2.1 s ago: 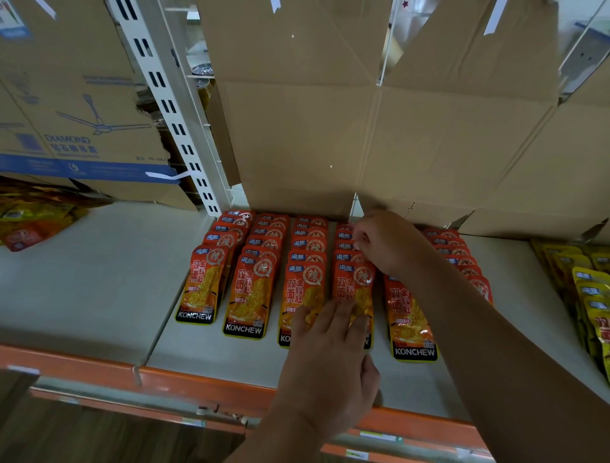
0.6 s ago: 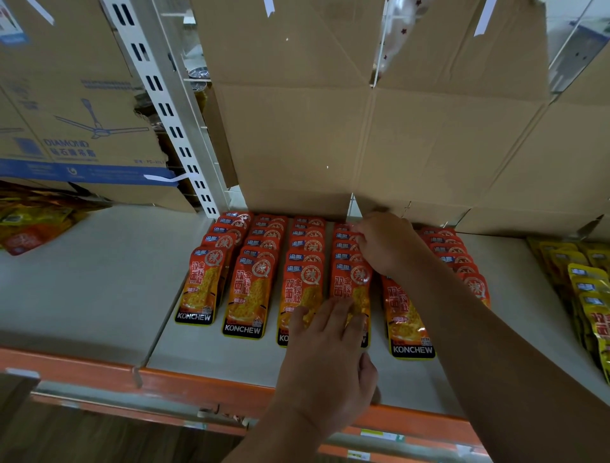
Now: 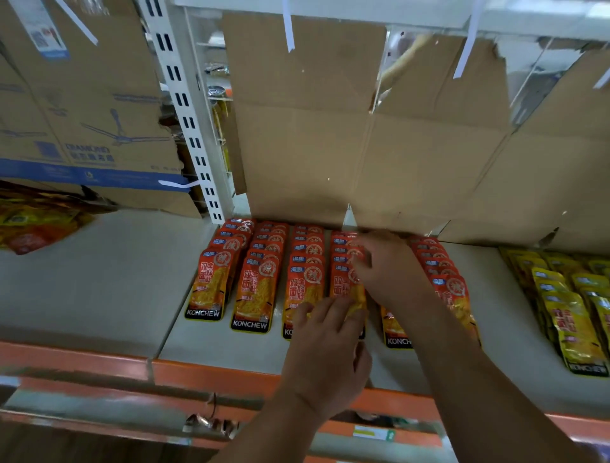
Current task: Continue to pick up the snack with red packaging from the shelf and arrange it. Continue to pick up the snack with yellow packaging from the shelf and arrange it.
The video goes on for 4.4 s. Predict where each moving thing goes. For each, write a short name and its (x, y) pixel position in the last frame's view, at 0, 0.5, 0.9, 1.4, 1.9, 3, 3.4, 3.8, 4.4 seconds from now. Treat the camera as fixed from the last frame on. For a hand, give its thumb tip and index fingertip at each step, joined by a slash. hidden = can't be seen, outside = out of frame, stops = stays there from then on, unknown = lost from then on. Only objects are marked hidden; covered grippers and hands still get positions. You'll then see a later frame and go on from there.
left hand: (368, 344)/(362, 315) (297, 355)/(300, 324) (322, 353)/(314, 323) (319, 352)/(312, 322) (316, 351)/(313, 322) (188, 300)/(182, 261) outside outside outside
right hand: (355, 254)/(359, 256) (311, 272)/(317, 267) (326, 240)/(324, 248) (313, 236)/(309, 233) (314, 229)/(312, 229) (219, 255)/(230, 228) outside outside outside

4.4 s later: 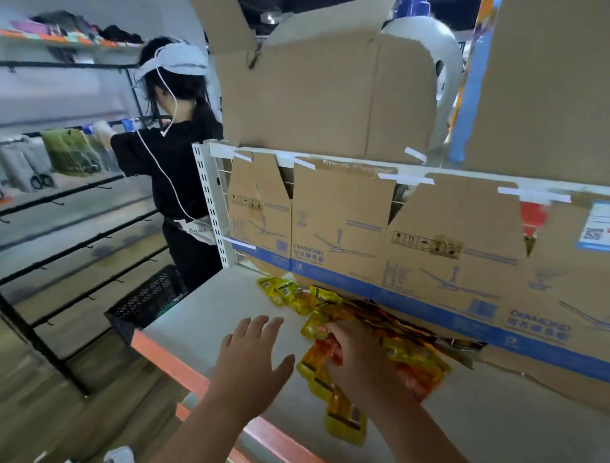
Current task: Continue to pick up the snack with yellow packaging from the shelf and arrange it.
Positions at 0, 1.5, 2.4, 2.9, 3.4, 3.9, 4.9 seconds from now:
yellow snack packet: hidden hidden (271, 316) (268, 316) (270, 314) (296, 306) hidden
yellow snack packet: hidden (292, 303) (290, 342) (275, 360) (284, 344) (338, 339) hidden
left hand: (296, 351)/(282, 312) (276, 321)/(278, 316) (259, 330)/(265, 311) (255, 330)/(264, 309) (258, 334)/(261, 319) (286, 325)/(287, 310) unknown
right hand: (323, 351)/(325, 319) (284, 338)/(293, 336) (301, 361)/(307, 327) (295, 358)/(290, 340) (271, 355)/(294, 339) (320, 354)/(344, 344) unknown

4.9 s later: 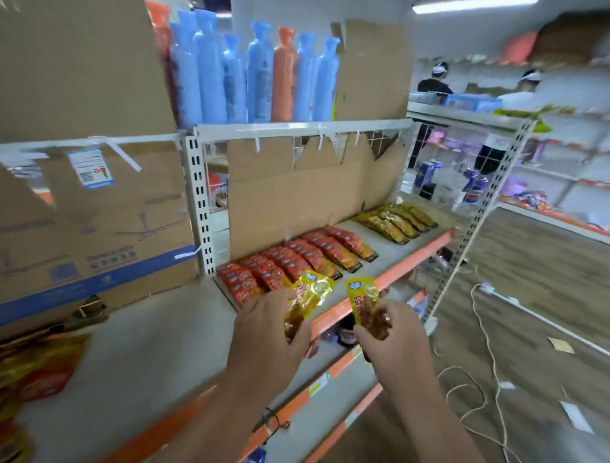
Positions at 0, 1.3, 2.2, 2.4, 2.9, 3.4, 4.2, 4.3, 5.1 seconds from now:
yellow snack packet: (305, 300) (406, 223) (400, 227) (402, 229) stops
yellow snack packet: (366, 305) (433, 220) (410, 221) stops
left hand: (306, 319)/(295, 300) (412, 231)/(399, 222) (410, 235)/(394, 227) (410, 232)/(394, 227) (409, 234)/(394, 230) (409, 234)/(394, 230) (406, 237)/(394, 230) stops
right hand: (355, 331)/(368, 325) (429, 230)/(433, 224) (411, 232)/(417, 224) (410, 234)/(414, 224) (411, 233)/(413, 225) stops

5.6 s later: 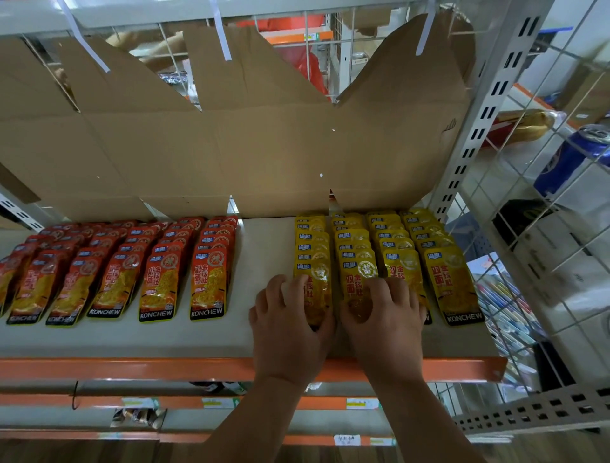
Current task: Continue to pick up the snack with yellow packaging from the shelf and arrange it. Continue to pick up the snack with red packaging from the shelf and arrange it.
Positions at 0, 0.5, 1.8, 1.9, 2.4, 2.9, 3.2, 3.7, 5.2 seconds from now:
left hand: (332, 306)/(302, 279) (299, 315)/(278, 270) outside outside outside outside outside outside outside
right hand: (342, 305)/(368, 292) (334, 304)/(351, 277) outside outside outside outside outside outside outside

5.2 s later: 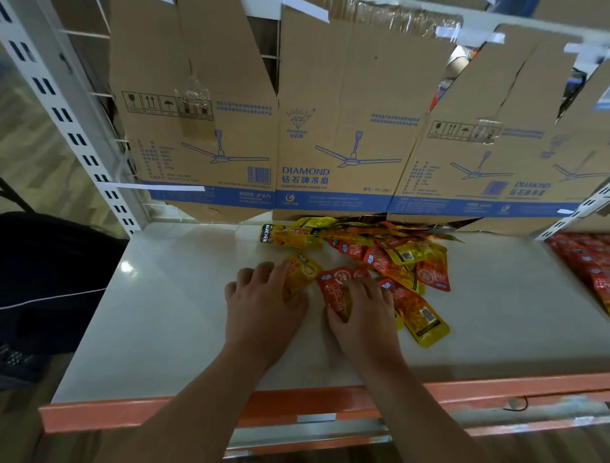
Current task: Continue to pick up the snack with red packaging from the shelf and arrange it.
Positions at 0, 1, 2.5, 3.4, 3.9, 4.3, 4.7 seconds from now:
yellow snack packet: (297, 273) (346, 275) outside outside (604, 282) stops
red snack packet: (339, 290) (404, 285) outside outside outside outside outside
left hand: (303, 291)/(286, 262) (351, 297)/(333, 276) outside outside outside/(599, 282) stops
right hand: (329, 311)/(346, 287) (388, 302)/(413, 278) outside outside outside outside outside

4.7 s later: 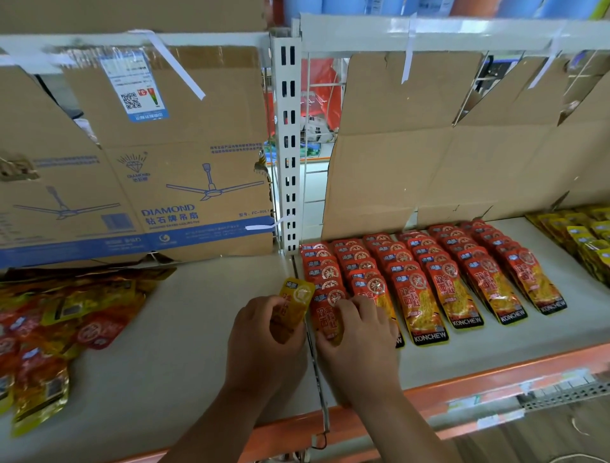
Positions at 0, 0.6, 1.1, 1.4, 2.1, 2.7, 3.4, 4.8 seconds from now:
yellow snack packet: (292, 306) (297, 306) (391, 276) (531, 291) outside outside outside outside
red snack packet: (328, 315) (332, 315) (349, 314) (360, 313) hidden hidden hidden hidden
left hand: (301, 321)/(289, 306) (307, 324)/(292, 304) (396, 301)/(383, 272) (532, 316)/(521, 284) outside outside outside outside
right hand: (316, 329)/(337, 303) (331, 321)/(343, 306) (463, 320)/(454, 304) outside outside outside outside outside

